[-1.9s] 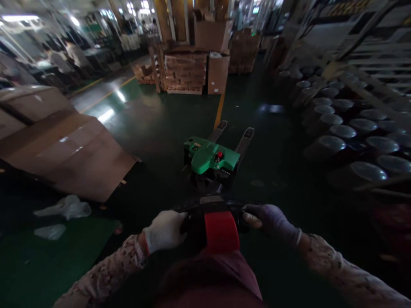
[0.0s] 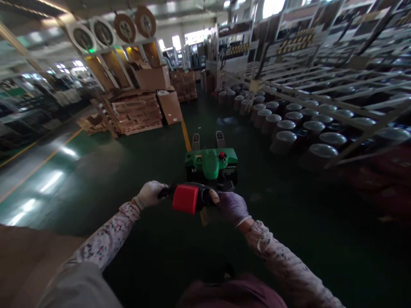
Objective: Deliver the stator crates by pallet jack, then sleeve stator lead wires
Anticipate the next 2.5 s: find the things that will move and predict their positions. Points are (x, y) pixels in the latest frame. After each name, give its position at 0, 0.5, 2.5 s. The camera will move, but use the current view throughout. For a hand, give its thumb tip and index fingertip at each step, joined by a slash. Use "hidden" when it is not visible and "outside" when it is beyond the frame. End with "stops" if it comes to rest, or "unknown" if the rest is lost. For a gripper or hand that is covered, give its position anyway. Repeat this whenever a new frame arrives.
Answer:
green pallet jack: (211, 165) (214, 129) (212, 88)
left hand: (165, 196)/(169, 190) (187, 153)/(188, 151) (206, 101)/(206, 100)
right hand: (210, 190)/(216, 202) (222, 142)/(227, 152) unknown

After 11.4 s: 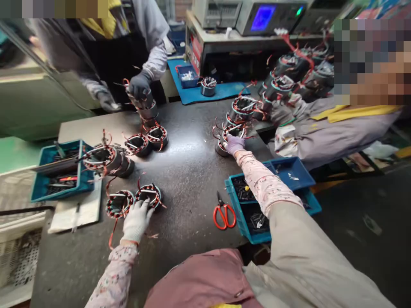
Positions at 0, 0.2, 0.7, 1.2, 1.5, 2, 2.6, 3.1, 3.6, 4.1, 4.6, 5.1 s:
stator with copper lead wires: (232, 134) (228, 137) (194, 181) (180, 189) (186, 202) (193, 211) stops
stator with copper lead wires: (223, 147) (219, 150) (200, 186) (192, 196) (192, 196) hidden hidden hidden hidden hidden hidden hidden
black insulating sleeve: hidden hidden hidden hidden hidden hidden hidden (215, 209) (214, 218) (216, 209) hidden hidden
left hand: (149, 208)/(147, 200) (142, 220)/(139, 212) (185, 189)/(184, 181) (189, 206)/(183, 191) (190, 225)/(189, 210) (201, 232)/(198, 210) (206, 228)/(205, 206) (206, 228)/(206, 205) (204, 228)/(204, 204) (203, 228)/(202, 205) (202, 227)/(198, 205) (203, 226)/(198, 204)
right hand: (222, 144)/(226, 138) (218, 148)/(222, 143) (188, 206)/(187, 192) (250, 232)/(250, 229) (253, 223)/(255, 222) (260, 211)/(259, 211) (249, 217)/(248, 212) (219, 205)/(216, 204) (222, 209)/(218, 212) (211, 207)/(216, 206) (266, 224)/(264, 225) (258, 221)/(259, 221)

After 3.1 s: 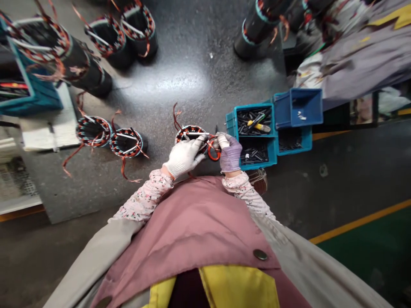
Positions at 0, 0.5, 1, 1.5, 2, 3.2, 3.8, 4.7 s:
black insulating sleeve: (214, 137) (213, 145) (215, 138) hidden hidden (222, 136) (215, 137) (217, 138)
left hand: (202, 155)/(203, 135) (200, 155)/(201, 134) (198, 155)/(199, 135) (198, 154)/(195, 135) (199, 153)/(195, 134) (200, 154)/(200, 136) (201, 155)/(203, 137) (198, 152)/(195, 138)
right hand: (219, 134)/(215, 134) (222, 137)/(217, 142) (209, 136)/(214, 138) (257, 158)/(255, 158) (249, 155)/(249, 156) (224, 140)/(221, 139) (219, 133)/(218, 137) (241, 149)/(237, 146)

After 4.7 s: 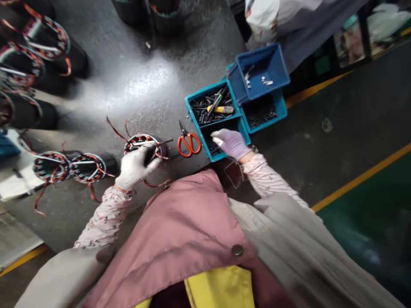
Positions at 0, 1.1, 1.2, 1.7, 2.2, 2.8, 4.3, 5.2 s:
stator with copper lead wires: (142, 150) (146, 152) (146, 152) (147, 153) (147, 155) (142, 151) (144, 155) (136, 158)
black insulating sleeve: hidden (179, 141) (179, 143) (179, 143) (176, 152) hidden (177, 154) (167, 152)
left hand: (158, 158)/(154, 144) (160, 162)/(159, 148) (160, 161)/(160, 148) (161, 162)/(162, 150) (161, 166)/(163, 156) (158, 157)/(155, 146) (160, 164)/(160, 153) (151, 167)/(150, 158)
right hand: (208, 140)/(205, 137) (173, 139)/(176, 142) (174, 140)/(175, 142) (176, 143)/(172, 143) (175, 150)/(176, 154) (221, 135)/(218, 131) (173, 147)/(175, 147) (162, 146)/(161, 149)

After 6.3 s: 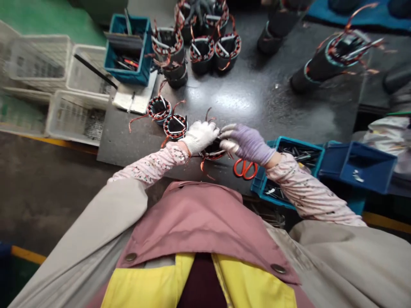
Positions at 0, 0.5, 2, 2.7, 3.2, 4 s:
stator with copper lead wires: (211, 144) (212, 145) (210, 139) (196, 113) stops
black insulating sleeve: hidden hidden (224, 126) (208, 103) stops
left hand: (214, 140)/(216, 132) (212, 157)/(215, 150) (213, 159)/(213, 158) (201, 130)/(199, 128) (213, 144)/(213, 142) (215, 149)/(214, 141)
right hand: (220, 145)/(218, 138) (216, 155)/(216, 143) (247, 110)/(230, 117) (206, 141)/(203, 140) (209, 160)/(213, 149) (211, 157)/(212, 148)

